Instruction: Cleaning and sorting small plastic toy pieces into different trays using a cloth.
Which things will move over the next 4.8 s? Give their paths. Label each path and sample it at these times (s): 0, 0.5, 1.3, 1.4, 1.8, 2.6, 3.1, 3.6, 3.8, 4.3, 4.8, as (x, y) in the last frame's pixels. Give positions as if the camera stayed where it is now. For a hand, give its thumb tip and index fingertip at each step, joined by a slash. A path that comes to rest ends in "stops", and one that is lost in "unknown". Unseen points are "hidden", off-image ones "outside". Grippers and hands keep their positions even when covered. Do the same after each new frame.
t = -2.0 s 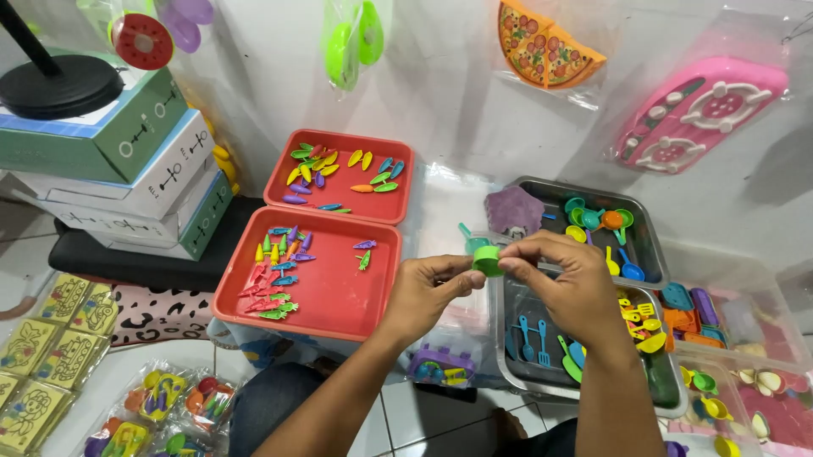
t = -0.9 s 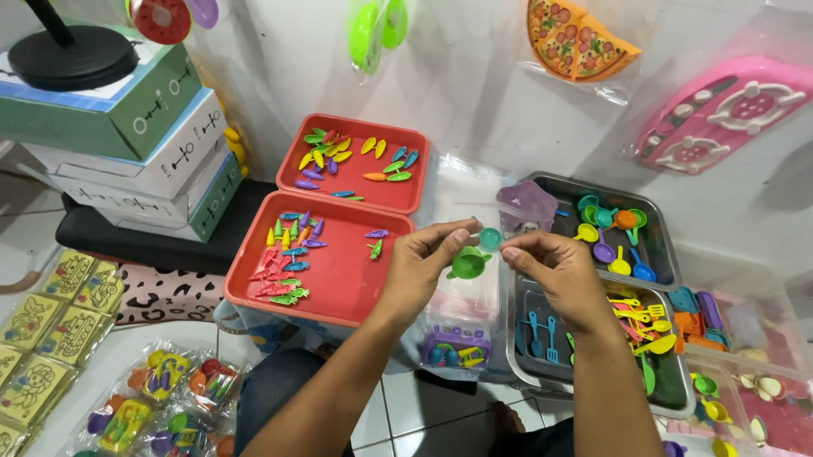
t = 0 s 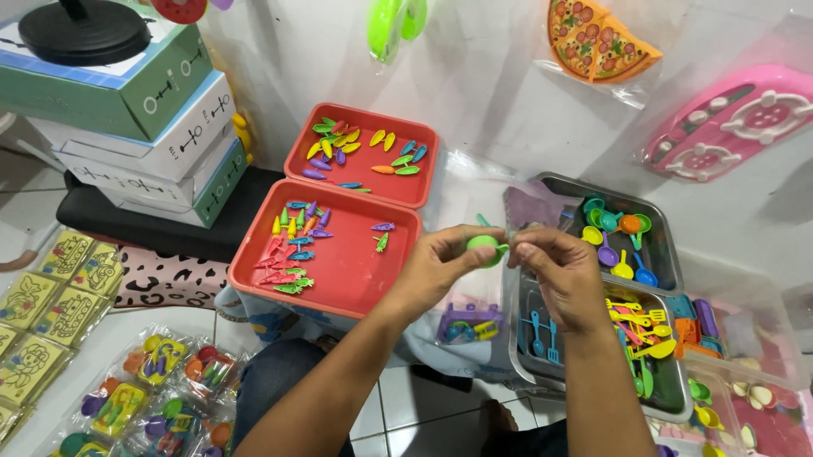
clear bag with toy kitchen set: (471, 307) (472, 303) (477, 260) (481, 257) (477, 274) (504, 312) (520, 312) (519, 318) (508, 321) (509, 313) (496, 304)
green toy pot: (483, 248) (472, 299) (451, 236) (455, 232) (457, 241) (488, 285) (495, 290) (496, 291) (494, 287) (494, 285) (484, 268)
teal toy frying pan: (485, 225) (485, 225) (485, 225) (485, 225) (536, 228) (751, 240) (730, 255) (664, 264) (587, 243) (586, 239) (537, 270)
left hand: (491, 249)/(498, 227) (477, 236)/(486, 227) (481, 254)/(479, 235) (485, 249)/(481, 228) (485, 259)/(486, 234) (511, 312)/(514, 291) (515, 316)/(513, 303) (520, 317)/(521, 297) (519, 309)/(522, 292) (517, 310)/(521, 283) (511, 286)/(513, 265)
right hand: (522, 248)/(518, 242) (513, 252)/(513, 244) (543, 219)/(540, 206) (519, 221)/(522, 210) (481, 229)/(481, 222) (749, 261)/(788, 259) (702, 258)/(729, 242) (649, 258)/(658, 239) (674, 243)/(715, 207) (625, 231)/(614, 211) (538, 267)/(535, 239)

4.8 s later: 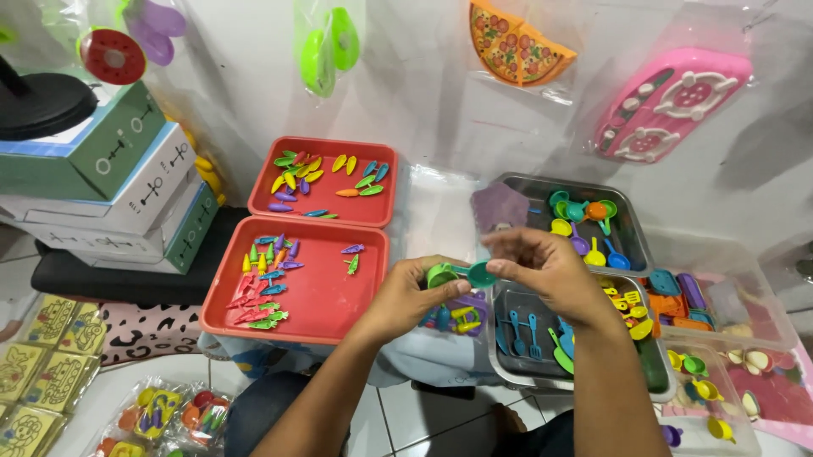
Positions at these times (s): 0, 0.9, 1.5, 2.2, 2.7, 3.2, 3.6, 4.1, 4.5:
clear bag with toy kitchen set: (457, 310) (443, 282) (448, 271) (450, 258) (445, 259) (472, 286) (453, 259) (457, 257) (434, 269)
green toy pot: (441, 277) (430, 271) (435, 265) (438, 262) (432, 262) (452, 267) (429, 236) (439, 238) (417, 248)
teal toy frying pan: (480, 273) (451, 276) (459, 270) (458, 265) (452, 263) (476, 271) (461, 233) (468, 233) (437, 245)
left hand: (467, 291)/(469, 269) (432, 245)/(445, 234) (429, 244)/(428, 227) (428, 242)/(418, 216) (427, 238)/(427, 238) (443, 254)/(455, 248) (443, 247)/(445, 240) (451, 267)/(442, 233) (412, 246)/(435, 217)
right hand: (491, 268)/(486, 241) (483, 259)/(481, 253) (495, 246)/(492, 233) (494, 241)/(501, 220) (490, 244)/(494, 241) (511, 222)/(508, 235) (595, 196)/(526, 204) (473, 260)/(472, 236) (455, 267)/(471, 218)

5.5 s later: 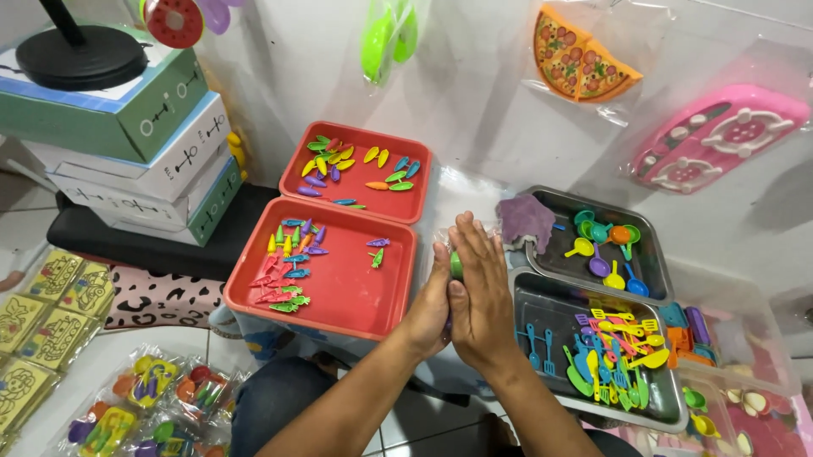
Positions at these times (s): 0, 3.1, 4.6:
clear bag with toy kitchen set: (450, 264) outside hidden
left hand: (433, 239)/(488, 247) outside (467, 338)/(450, 320)
right hand: (453, 280)/(448, 227) outside (765, 411)/(773, 405)

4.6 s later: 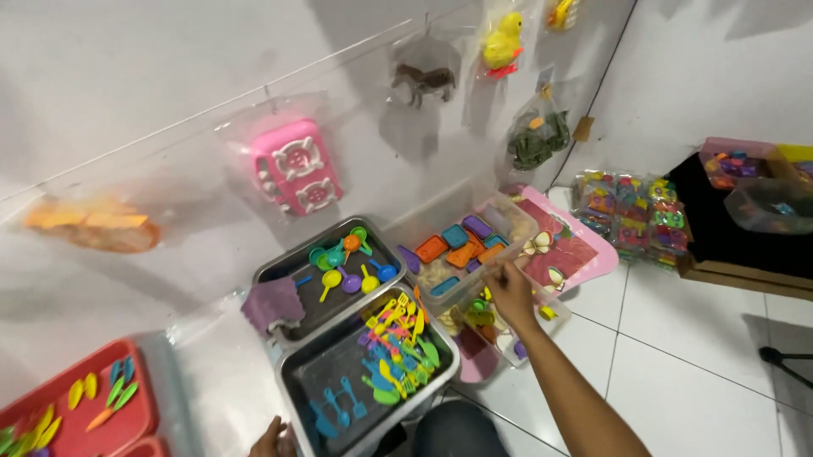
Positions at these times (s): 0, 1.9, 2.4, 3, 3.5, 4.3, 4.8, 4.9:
purple toy stove with yellow burners: (409, 259) (400, 266) (435, 244) (414, 256) (201, 413) (197, 431) (175, 445) (172, 434)
purple cleaning cloth: (273, 305) (273, 305) (273, 305) (273, 305) (273, 305) (265, 298) (200, 442) outside
right hand: (485, 277)/(487, 267) (410, 280)/(395, 259) (443, 247)/(448, 244) (429, 269)/(417, 253) (256, 356)/(249, 335) (226, 303)/(255, 287) outside outside

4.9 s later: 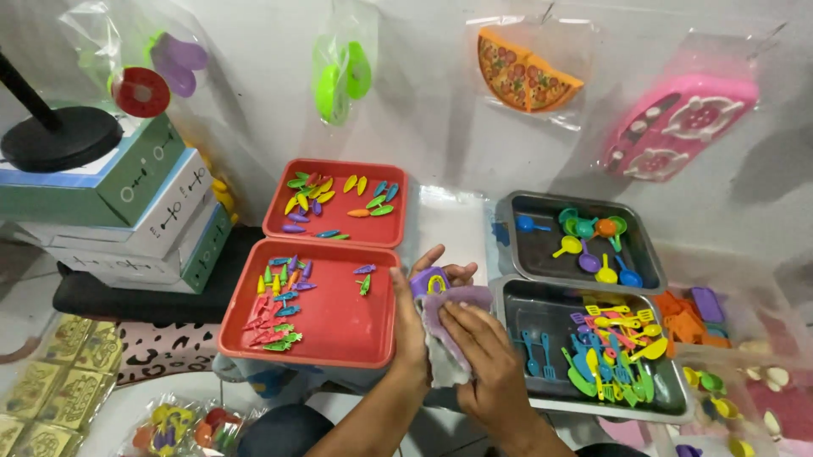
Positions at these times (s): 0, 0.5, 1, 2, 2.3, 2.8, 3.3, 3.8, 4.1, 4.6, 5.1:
purple toy stove with yellow burners: (432, 289) (441, 299) (423, 296) hidden hidden (456, 335) (452, 319) (464, 339) (443, 312) (464, 341) (459, 325)
purple cleaning cloth: (451, 328) (451, 344) (446, 340) (470, 334) (482, 336) (536, 307) (488, 343) (501, 329) (471, 337) (519, 363) (505, 333)
left hand: (386, 273)/(440, 247) (392, 279)/(451, 256) (368, 277)/(426, 252) (435, 290)/(474, 267) (452, 301)/(486, 291) (472, 317)/(483, 288) (452, 288)/(461, 280) (473, 311)/(476, 304) (436, 285)/(444, 277) (462, 339)/(473, 293) (457, 325)/(444, 294)
right hand: (456, 364)/(438, 314) (461, 386)/(444, 332) (444, 379)/(434, 339) (473, 373)/(463, 317) (472, 353)/(473, 306) (554, 303)/(540, 293) (491, 362)/(478, 319) (506, 356)/(488, 314) (469, 371)/(471, 320) (507, 357)/(506, 343) (503, 357)/(511, 325)

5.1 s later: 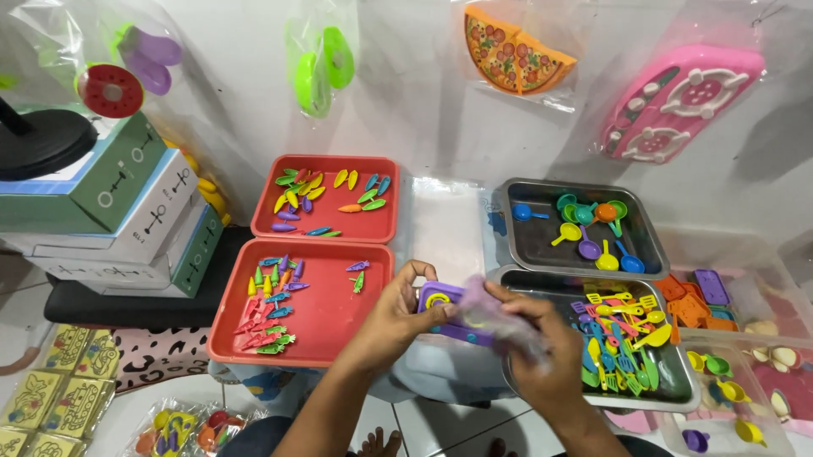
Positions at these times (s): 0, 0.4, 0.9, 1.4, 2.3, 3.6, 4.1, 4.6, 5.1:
purple toy stove with yellow burners: (452, 314) (457, 293) (459, 305) (446, 279) (474, 299) (457, 296) (471, 290) (472, 294) (464, 314)
purple cleaning cloth: (500, 320) (499, 325) (504, 328) (464, 323) (535, 310) (477, 328) (475, 330) (472, 335) (489, 321)
left hand: (449, 314)/(436, 283) (454, 299)/(437, 280) (467, 316)/(467, 274) (440, 288)/(431, 256) (453, 293)/(468, 270) (436, 287)/(462, 256) (452, 291)/(478, 266) (445, 288)/(485, 301) (449, 291)/(481, 296)
right hand: (499, 345)/(505, 312) (496, 338)/(506, 310) (493, 337)/(506, 313) (462, 357)/(466, 315) (528, 310)/(531, 293) (495, 352)/(468, 313) (484, 344)/(466, 313) (472, 343)/(461, 316) (491, 345)/(480, 292)

